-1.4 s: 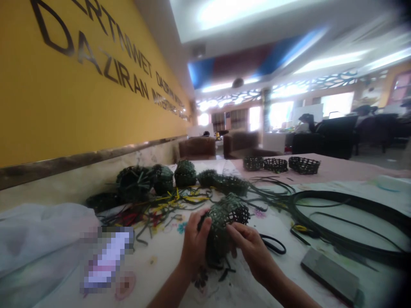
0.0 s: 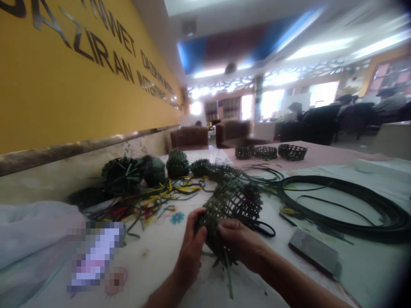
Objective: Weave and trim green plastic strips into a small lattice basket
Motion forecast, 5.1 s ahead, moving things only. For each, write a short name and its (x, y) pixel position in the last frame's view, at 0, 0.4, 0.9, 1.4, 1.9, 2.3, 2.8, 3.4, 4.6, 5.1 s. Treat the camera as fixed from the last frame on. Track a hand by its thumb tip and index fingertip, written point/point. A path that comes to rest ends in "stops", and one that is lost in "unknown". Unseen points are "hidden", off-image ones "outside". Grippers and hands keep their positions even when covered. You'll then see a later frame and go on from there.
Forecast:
green woven lattice basket: (231, 214) (240, 218) (230, 218) (207, 207) (206, 206) (203, 205) (200, 208) (197, 212) (180, 200) (185, 202)
black-handled scissors: (262, 228) (262, 228) (262, 228) (262, 228) (262, 228) (262, 228) (246, 228) (246, 229) (244, 203) (235, 224)
left hand: (202, 225)/(202, 211) (209, 224)/(210, 205) (213, 230)/(200, 203) (197, 215)/(189, 200) (194, 213)/(194, 210) (190, 209)/(189, 207) unknown
right hand: (219, 227)/(221, 239) (216, 223)/(222, 238) (205, 238)/(217, 251) (227, 213)/(224, 199) (223, 208)/(221, 197) (225, 205)/(221, 195) (259, 232)/(252, 217) (251, 228)/(246, 218) (240, 207)/(236, 193) (232, 234)/(224, 208)

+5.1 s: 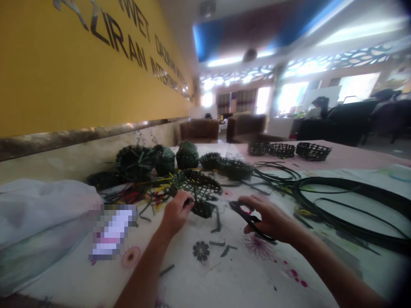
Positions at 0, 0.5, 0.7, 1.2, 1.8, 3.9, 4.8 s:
green woven lattice basket: (196, 192) (209, 205) (206, 203) (198, 204) (198, 204) (191, 201) (194, 202)
black-handled scissors: (247, 218) (240, 223) (245, 219) (226, 221) (223, 224) (222, 221) (222, 220)
left hand: (192, 203)/(194, 202) (196, 207)/(196, 196) (185, 191)/(178, 184) (177, 190)/(197, 195) (183, 194)/(197, 194) (182, 196)/(186, 190) (186, 197)/(181, 189)
right hand: (244, 228)/(237, 202) (241, 239)/(230, 216) (238, 230)/(229, 213) (228, 239)/(221, 214) (225, 244)/(220, 214) (219, 236)/(218, 212) (220, 234)/(221, 209)

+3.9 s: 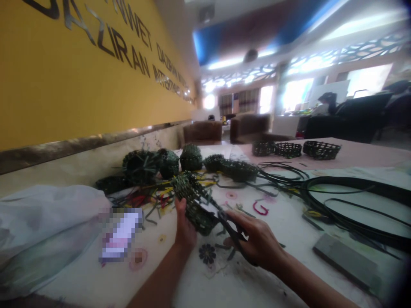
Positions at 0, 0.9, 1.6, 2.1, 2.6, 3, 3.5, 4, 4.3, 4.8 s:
green woven lattice basket: (195, 204) (198, 204) (200, 205) (203, 206) stops
left hand: (187, 198)/(190, 193) (190, 200)/(185, 192) (188, 199)/(187, 193) (194, 202)/(187, 191) (194, 202)/(188, 191) (194, 202)/(188, 192) (195, 200)/(191, 192) stops
right hand: (223, 238)/(222, 214) (225, 237)/(225, 211) (226, 236)/(227, 213) (226, 236)/(227, 211) (226, 235)/(226, 211) (225, 236)/(225, 213) (227, 235)/(225, 210) (228, 235)/(227, 220) (228, 235)/(225, 208) (228, 231)/(226, 207)

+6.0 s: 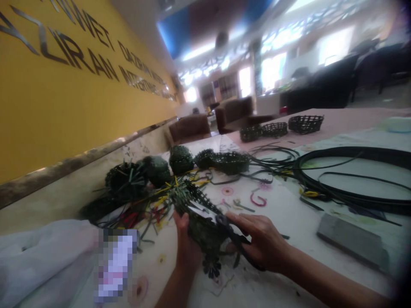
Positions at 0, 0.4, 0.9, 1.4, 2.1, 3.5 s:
right hand: (227, 246)/(225, 217) (225, 243)/(222, 215) (227, 246)/(224, 221) (226, 250)/(222, 218) (229, 257)/(220, 223) (228, 247)/(220, 217)

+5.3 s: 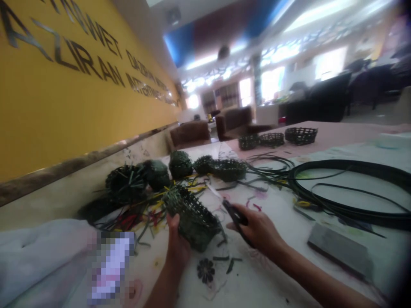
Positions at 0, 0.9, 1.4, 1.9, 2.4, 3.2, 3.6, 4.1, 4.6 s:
green woven lattice basket: (193, 218) (203, 221) (202, 221) (201, 221) (200, 220) (142, 201) (135, 206) (139, 204) (147, 205)
black-handled scissors: (232, 213) (250, 215) (249, 214) (260, 196) (283, 208) stops
green strip offcuts: (225, 259) (225, 259) (225, 259) (225, 259) (225, 259) (225, 259) (183, 225) hidden hidden
right hand: (231, 226)/(231, 210) (254, 217)/(250, 209) (260, 220)/(256, 212) (270, 207)/(263, 194) (256, 210)/(257, 211) (236, 222)/(235, 209) (197, 263)/(183, 246) (170, 251)/(157, 243) (192, 220)/(193, 222)

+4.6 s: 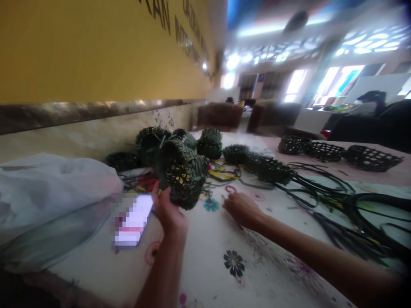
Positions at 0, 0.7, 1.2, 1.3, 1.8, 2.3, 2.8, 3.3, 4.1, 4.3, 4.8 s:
green woven lattice basket: (182, 173) (258, 224) (261, 236) (261, 235) (265, 244) (283, 257) (282, 256) (279, 266) (273, 272) (273, 278) (276, 289)
left hand: (169, 187)/(158, 180) (232, 210)/(226, 193) (232, 202)/(230, 194) (232, 202)/(230, 194) (238, 205)/(229, 187) (245, 211)/(243, 194) (254, 222)/(254, 207) (250, 234)/(260, 219) (250, 236)/(256, 232) (249, 235)/(254, 238) (251, 242)/(253, 251)
right hand: (220, 204)/(219, 206) (284, 227)/(273, 205) (292, 245)/(284, 210) (293, 247)/(287, 212) (296, 246)/(298, 209) (319, 244)/(316, 216) (309, 242)/(298, 208) (300, 254)/(276, 224) (290, 246)/(267, 240) (288, 249)/(265, 240) (286, 255)/(266, 256)

